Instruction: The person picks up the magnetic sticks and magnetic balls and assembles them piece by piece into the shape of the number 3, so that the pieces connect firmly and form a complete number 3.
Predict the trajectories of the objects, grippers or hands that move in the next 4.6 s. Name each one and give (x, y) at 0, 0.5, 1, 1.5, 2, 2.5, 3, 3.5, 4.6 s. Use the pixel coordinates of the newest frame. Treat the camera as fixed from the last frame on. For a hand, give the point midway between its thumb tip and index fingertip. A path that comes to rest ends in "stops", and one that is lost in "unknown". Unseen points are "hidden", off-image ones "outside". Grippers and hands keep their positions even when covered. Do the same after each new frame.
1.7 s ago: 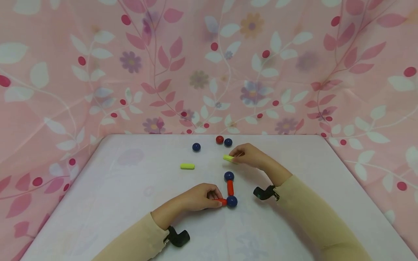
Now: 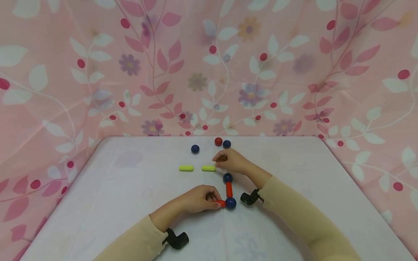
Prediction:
left hand: (219, 205) (219, 205) (220, 205) (220, 205) (220, 204) (222, 175) (228, 159) (229, 159) (231, 160)
right hand: (212, 164) (225, 168) (232, 180) (231, 187) (229, 190) unknown

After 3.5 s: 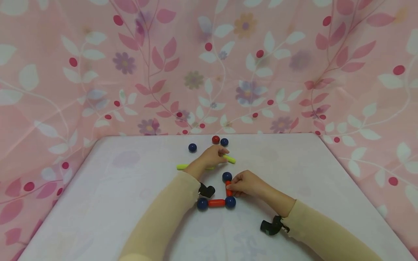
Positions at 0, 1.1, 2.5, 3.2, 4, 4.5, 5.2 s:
left hand: (227, 158) (229, 159) (224, 159) (225, 164) (225, 164) (223, 156) (201, 143)

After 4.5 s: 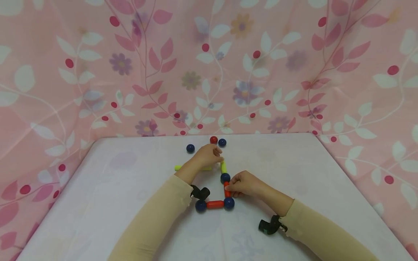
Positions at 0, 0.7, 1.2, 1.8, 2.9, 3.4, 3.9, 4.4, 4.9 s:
dark blue magnetic ball: (191, 149) (190, 148) (190, 148) (190, 148) (205, 150) (216, 152) (222, 155) stops
left hand: (221, 156) (199, 143) (193, 148) (192, 148) (205, 149) (215, 150) (221, 153) (222, 155) (223, 157)

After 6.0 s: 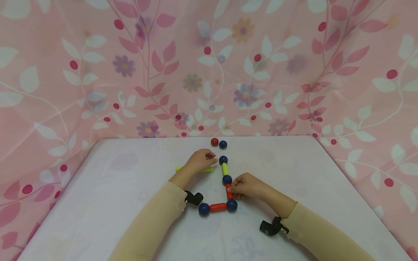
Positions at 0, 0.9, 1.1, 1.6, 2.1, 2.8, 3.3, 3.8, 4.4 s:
yellow-green magnetic stick: (207, 170) (208, 169) (207, 169) (208, 169) (208, 169) (209, 167) (212, 160) (215, 161) (216, 161)
left hand: (215, 159) (207, 170) (207, 170) (207, 170) (207, 170) (209, 168) (212, 161) (214, 160) (216, 161)
right hand: (228, 193) (229, 192) (231, 187) (229, 166) (224, 158) (221, 159) (222, 159) stops

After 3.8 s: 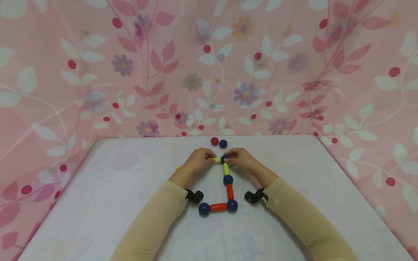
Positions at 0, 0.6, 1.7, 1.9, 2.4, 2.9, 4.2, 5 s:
red magnetic ball: (214, 141) (214, 141) (214, 141) (214, 141) (214, 141) (214, 142) (206, 142) (205, 159)
left hand: (214, 160) (216, 161) (217, 157) (213, 150) (213, 139) (215, 139) (205, 141) (205, 159)

